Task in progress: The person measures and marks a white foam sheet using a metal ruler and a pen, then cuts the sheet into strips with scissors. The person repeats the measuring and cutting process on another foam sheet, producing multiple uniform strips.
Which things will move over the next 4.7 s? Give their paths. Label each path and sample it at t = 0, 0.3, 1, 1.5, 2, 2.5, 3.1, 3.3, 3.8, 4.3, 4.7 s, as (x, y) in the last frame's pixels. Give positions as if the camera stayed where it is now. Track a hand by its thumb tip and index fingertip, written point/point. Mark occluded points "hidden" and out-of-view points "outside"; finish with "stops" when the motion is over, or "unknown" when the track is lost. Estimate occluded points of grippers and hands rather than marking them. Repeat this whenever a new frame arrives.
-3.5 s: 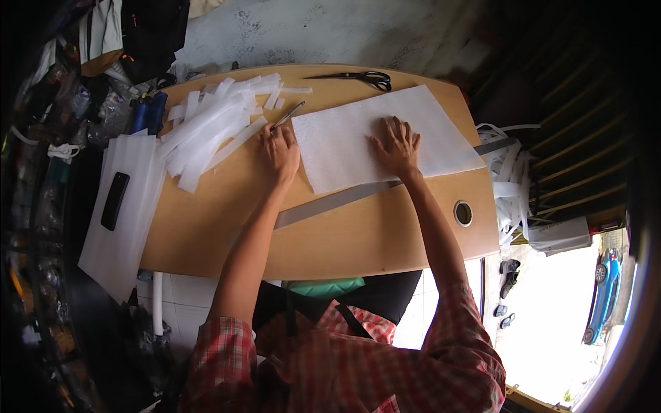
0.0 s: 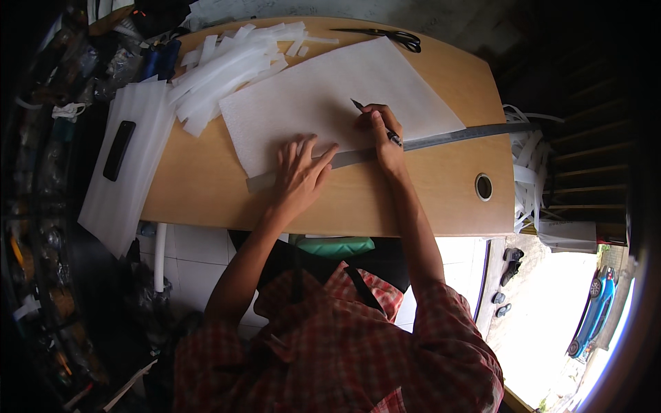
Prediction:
long metal ruler: (398, 147) (401, 141) (399, 141) (401, 141) (404, 142) (483, 131) stops
pen: (376, 121) (392, 140) (391, 137) (388, 140) (399, 138) (392, 139) (351, 93) (337, 72) (437, 73) stops
left hand: (325, 167)/(330, 148) (328, 162)/(338, 141) (327, 162)/(337, 144) (327, 161)/(337, 143) (316, 159)/(321, 144) (325, 132)/(316, 107) (328, 134)/(310, 105) (330, 135)/(309, 104) (327, 135)/(308, 105) (326, 137)/(310, 105) (330, 141)/(310, 106)
right hand: (372, 113)/(364, 111) (370, 122)/(369, 132) (361, 124)/(368, 141) (360, 126)/(367, 142) (383, 114)/(367, 130) (371, 117)/(361, 133) (330, 85)/(332, 91) (320, 68)/(324, 67) (449, 78)/(450, 74) (423, 53)/(419, 43) (407, 42)/(404, 36)

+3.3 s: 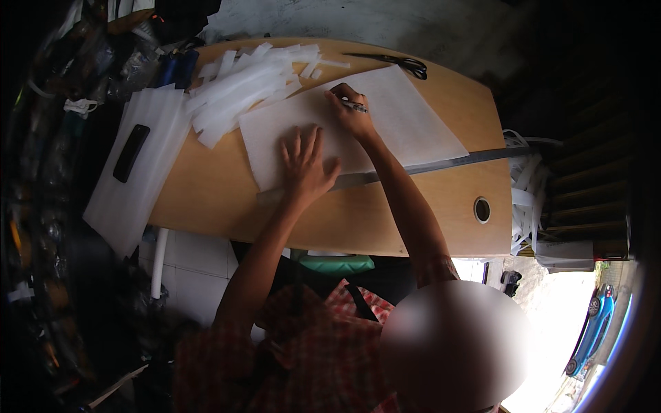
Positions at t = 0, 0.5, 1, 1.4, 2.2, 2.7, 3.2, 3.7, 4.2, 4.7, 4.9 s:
white foam sheet: (343, 132) (343, 132) (343, 132) (343, 132) (358, 134) (362, 149) (362, 158) (362, 161) (364, 169) (365, 180) (364, 182)
pen: (348, 101) (441, 104) stops
large black scissors: (391, 59) (391, 59) (391, 59) (392, 60) (409, 231) (377, 266) (374, 257) (375, 261) (371, 263) stops
left hand: (337, 161)/(318, 130) (334, 161)/(318, 130) (333, 162)/(319, 131) (337, 167)/(320, 131) (346, 185)/(348, 162) (344, 199)/(350, 194) (348, 207)/(351, 203) (344, 209)/(351, 202) (345, 218)/(355, 211) (348, 233)/(358, 225) (351, 238)/(359, 230)
right hand: (331, 95)/(334, 94) (452, 108)/(453, 104) (428, 83)/(425, 73) (414, 72)/(411, 66) (435, 275)/(402, 259) (387, 307)/(373, 288) (382, 296)/(373, 284) (372, 298)/(374, 289) (369, 294)/(369, 288) (366, 294)/(370, 292) (364, 293)/(371, 294)

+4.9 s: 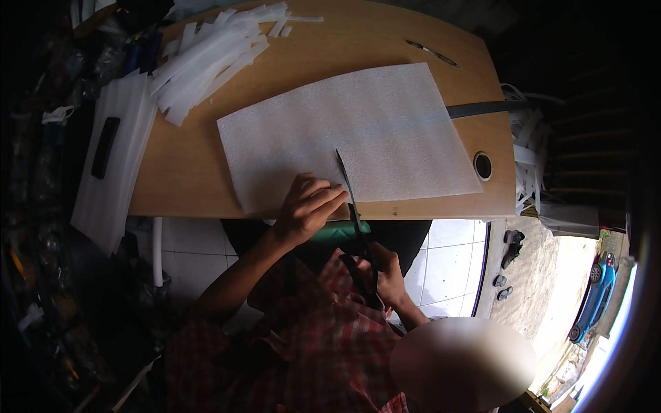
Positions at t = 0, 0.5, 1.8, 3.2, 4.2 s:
white foam sheet: (347, 139) (348, 149) (346, 168) (343, 181) (291, 207)
large black scissors: (358, 229) (354, 228) (349, 226) (356, 203) (350, 207)
left hand: (336, 202)/(345, 193) (333, 214)/(342, 206) (305, 140)/(294, 132) (313, 157)/(302, 154) (312, 149)/(290, 153)
right hand: (356, 263)/(365, 263) (349, 261)/(360, 260) (343, 267)/(359, 258) (356, 249)/(369, 247) (349, 250)/(363, 244)

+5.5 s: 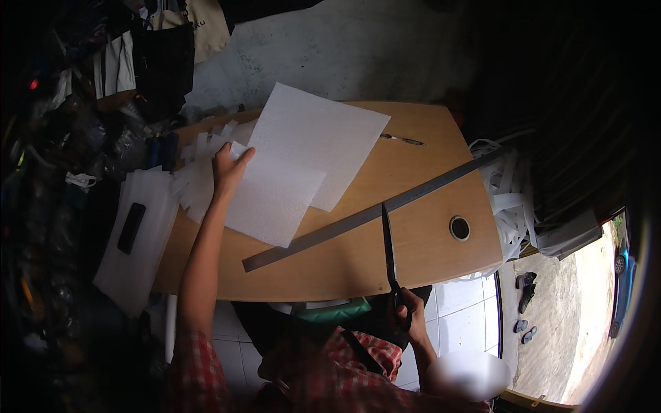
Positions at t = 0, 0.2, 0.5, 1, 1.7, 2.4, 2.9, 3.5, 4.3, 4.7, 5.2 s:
white foam sheet: (274, 196) (266, 196) (290, 203) (296, 220) (266, 192) (288, 192) (286, 202) (283, 210) (290, 224) (291, 228) (293, 234)
white foam half sheet: (325, 136) (309, 144) (300, 153) stops
large black scissors: (391, 274) (382, 270) (371, 237) (380, 214) (352, 266) (342, 276) (342, 271) (337, 270) (337, 260) (339, 257) (346, 253)
left hand: (254, 149)/(242, 150) (237, 151)/(228, 156) (230, 173)/(232, 168) (245, 242)/(256, 231) (306, 224)/(299, 219) (325, 226)/(312, 224) (327, 232)/(316, 232) (312, 234)/(303, 231) (322, 252)/(320, 247) (327, 258)/(322, 253) (333, 270)/(329, 266)
right hand: (402, 311)/(393, 308) (392, 311)/(387, 307) (358, 279)/(370, 274) (349, 243)/(362, 243) (353, 319)/(356, 300) (339, 333)/(350, 311) (339, 326)/(351, 313) (335, 326)/(344, 311) (337, 315)/(340, 304) (332, 310)/(340, 302) (334, 296)/(346, 295)

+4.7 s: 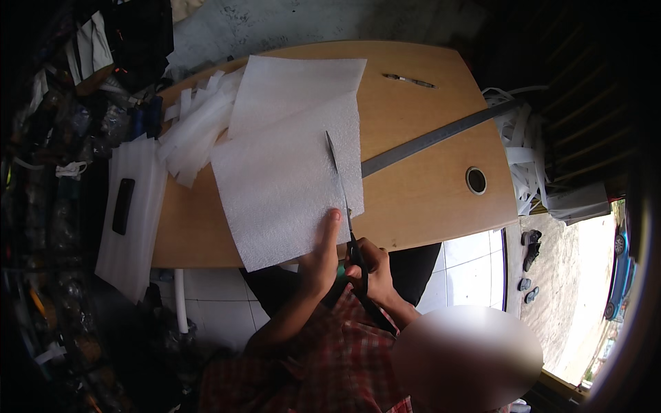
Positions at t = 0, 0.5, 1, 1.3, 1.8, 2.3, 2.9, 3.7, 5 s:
white foam sheet: (291, 183) (295, 189) (298, 201) (273, 197) (299, 192) (271, 163) (296, 170) (306, 169) (318, 188)
large black scissors: (348, 212) (355, 207) (358, 196) (355, 193) (377, 184) (349, 245) (343, 252) (350, 234) (360, 218)
left hand: (335, 215)/(328, 208) (343, 228)/(337, 223) (350, 238)/(342, 230) (325, 228)/(318, 219) (320, 229)/(317, 222) (302, 188)/(296, 184) (322, 197)/(309, 192) (335, 199)/(327, 193) (344, 225)/(339, 217)
right hand: (343, 274)/(351, 261) (344, 255)/(357, 253) (357, 244)/(362, 245) (352, 230)/(360, 240) (355, 232)/(367, 229) (355, 311)/(358, 287) (347, 315)/(354, 294) (346, 297)/(358, 283) (361, 281)/(360, 269)

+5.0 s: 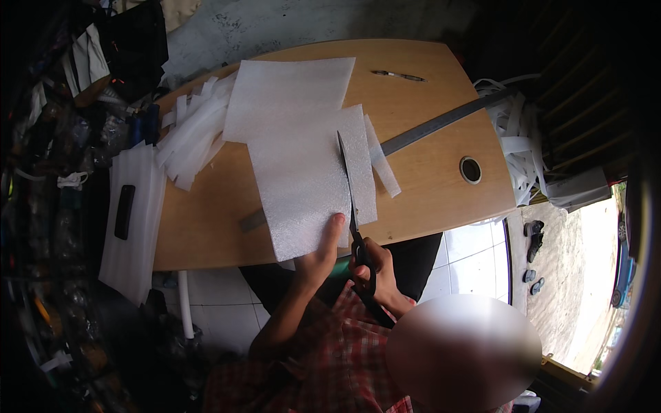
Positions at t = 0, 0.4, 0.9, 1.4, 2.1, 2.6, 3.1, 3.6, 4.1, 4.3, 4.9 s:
white foam sheet: (310, 184) (314, 193) (308, 194) (319, 189) (275, 141) (290, 140) (293, 153) (290, 156) (293, 171) (302, 176) (303, 182)
large black scissors: (353, 212) (360, 195) (357, 189) (366, 178) (358, 231) (342, 235) (344, 230) (342, 234) (340, 237) (342, 236) (340, 231)
left hand: (338, 219)/(332, 211) (350, 232)/(340, 223) (345, 234)/(337, 223) (335, 230)/(332, 225) (297, 186)/(295, 184) (315, 189)/(312, 190) (309, 191)/(307, 188) (307, 191)/(302, 182) (298, 184)/(292, 177) (309, 189)/(302, 180) (304, 184)/(299, 178)
right hand: (356, 273)/(357, 263) (353, 254)/(359, 250) (358, 242)/(367, 242) (350, 224)/(359, 224) (363, 293)/(362, 269) (344, 296)/(355, 274) (354, 287)/(359, 272) (351, 295)/(361, 278) (346, 297)/(359, 278) (350, 297)/(357, 276) (346, 292)/(355, 273)

